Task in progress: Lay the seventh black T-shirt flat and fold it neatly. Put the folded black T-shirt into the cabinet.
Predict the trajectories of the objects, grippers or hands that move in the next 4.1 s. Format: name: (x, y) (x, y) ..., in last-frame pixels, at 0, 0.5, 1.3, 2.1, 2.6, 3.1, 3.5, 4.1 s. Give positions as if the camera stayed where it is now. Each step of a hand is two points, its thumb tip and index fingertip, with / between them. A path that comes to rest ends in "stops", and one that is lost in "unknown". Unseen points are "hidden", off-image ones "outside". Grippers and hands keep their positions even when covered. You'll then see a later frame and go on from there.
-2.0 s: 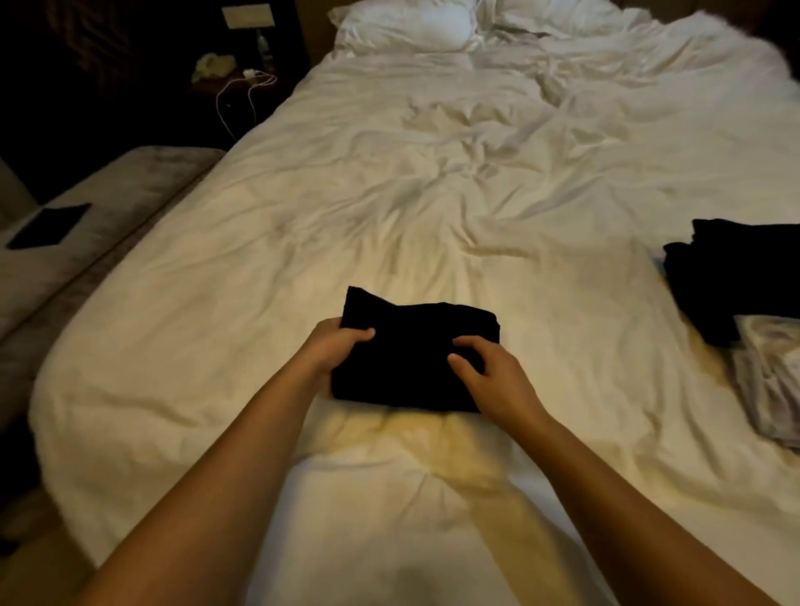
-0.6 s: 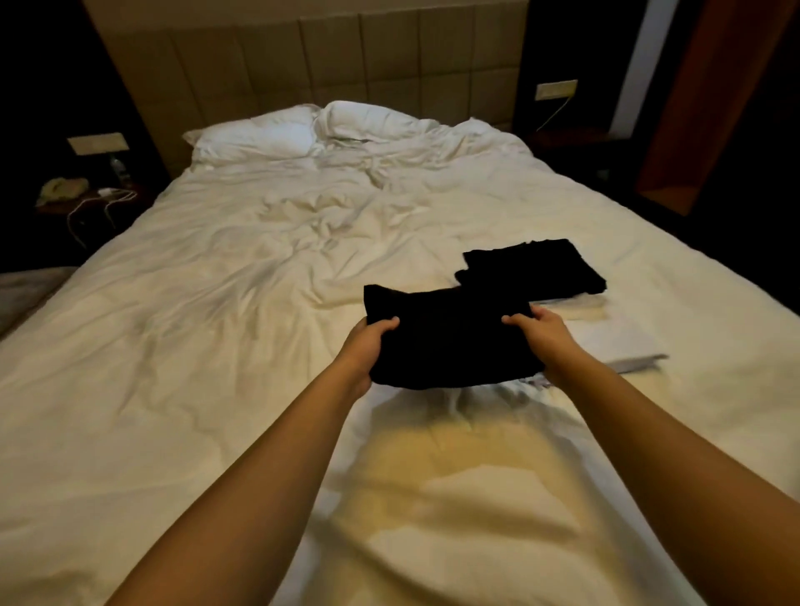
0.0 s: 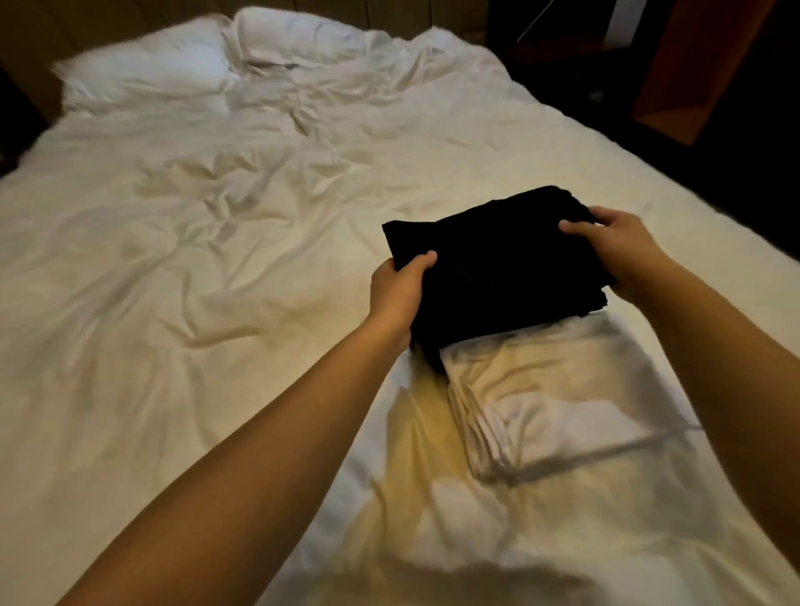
folded black T-shirt: (500, 265) (493, 269) (488, 272) (476, 250) (615, 43) outside hidden outside
stack of folded black T-shirts: (431, 350) (431, 350) (490, 290) (479, 267) (618, 56) outside hidden outside
left hand: (431, 257)/(429, 259) (450, 258)/(416, 296) (444, 273)/(455, 297) (427, 244)/(440, 272) (540, 2)/(551, 61) outside outside outside
right hand: (559, 227)/(564, 217) (542, 250)/(564, 253) (530, 253)/(533, 284) (527, 234)/(519, 267) (720, 16)/(676, 103) outside unknown

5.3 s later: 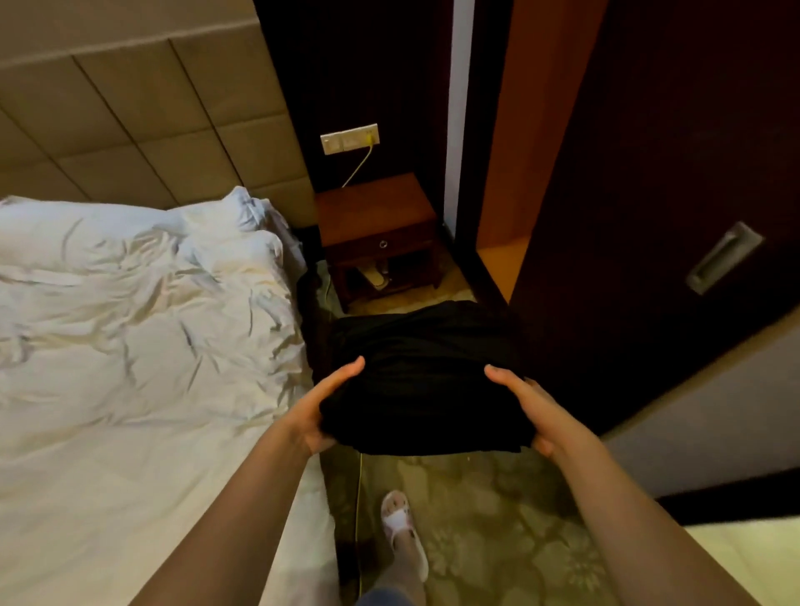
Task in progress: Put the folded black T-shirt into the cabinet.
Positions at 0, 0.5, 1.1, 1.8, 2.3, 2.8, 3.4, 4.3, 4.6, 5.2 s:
folded black T-shirt: (425, 375) (426, 217) (453, 156) (491, 232) (502, 250) (505, 252) (506, 247) (522, 242) (519, 243) (510, 215)
stack of folded black T-shirts: (426, 387) (424, 220) (452, 155) (488, 232) (499, 250) (502, 252) (503, 248) (518, 244) (516, 244) (507, 216)
left hand: (366, 363)/(384, 376) (385, 196)/(398, 219) (428, 129)/(433, 152) (476, 217)/(481, 223) (490, 232)/(494, 239) (497, 226)/(499, 233) (493, 256)/(503, 243) (510, 249)/(524, 235) (506, 250)/(520, 235) (493, 216)/(502, 202)
right hand: (484, 371)/(480, 374) (464, 212)/(460, 230) (479, 152)/(475, 176) (505, 237)/(503, 243) (514, 256)/(510, 258) (514, 258)/(516, 268) (496, 253)/(511, 248) (507, 249)/(527, 243) (504, 250)/(524, 242) (496, 214)/(518, 213)

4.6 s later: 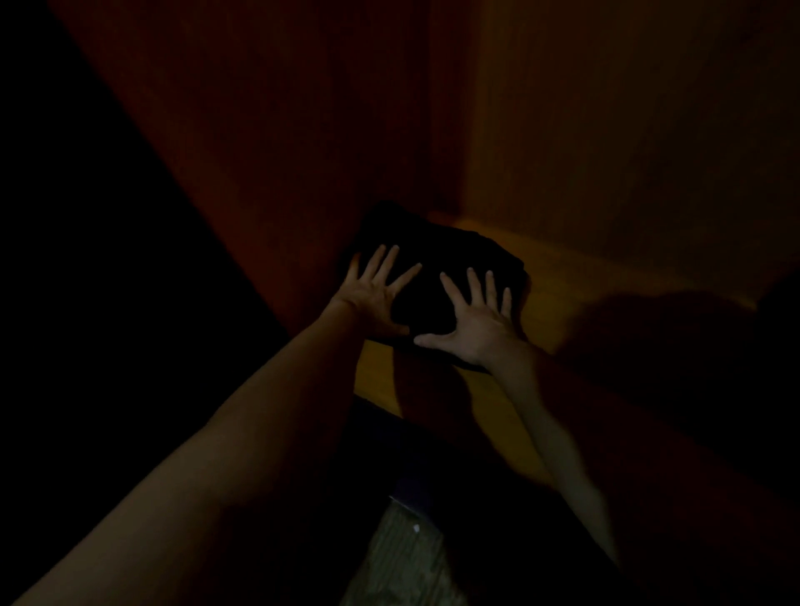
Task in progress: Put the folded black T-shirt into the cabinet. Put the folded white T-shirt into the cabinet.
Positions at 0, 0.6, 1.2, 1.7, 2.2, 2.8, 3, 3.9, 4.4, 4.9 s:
folded black T-shirt: (434, 282) (419, 272) stops
left hand: (413, 329)/(417, 259) (329, 279)/(311, 169) unknown
right hand: (415, 337)/(445, 273) (346, 258)/(431, 181) unknown

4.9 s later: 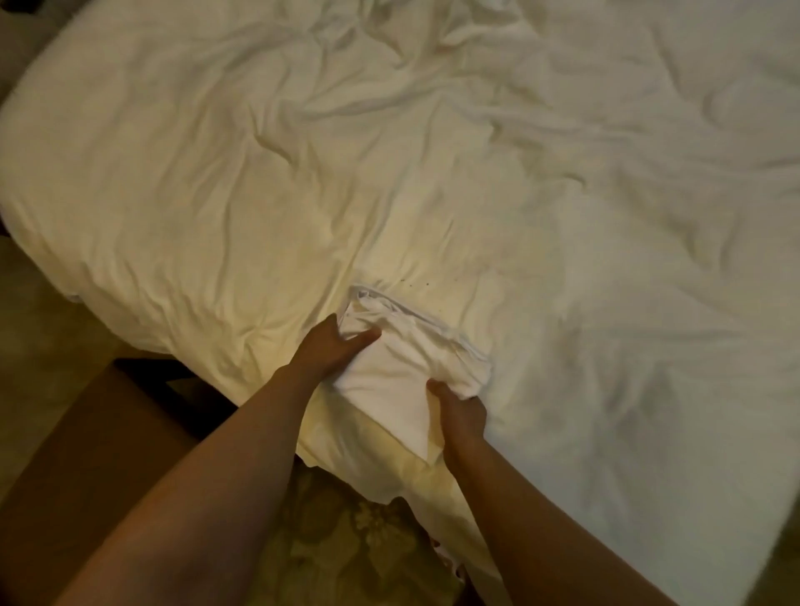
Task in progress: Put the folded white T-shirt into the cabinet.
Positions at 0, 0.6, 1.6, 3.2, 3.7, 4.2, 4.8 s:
folded white T-shirt: (408, 371) (557, 382) hidden outside outside outside outside
left hand: (380, 329)/(353, 318) (521, 356)/(488, 346) unknown
right hand: (435, 378)/(457, 385) (622, 388)/(629, 371) unknown

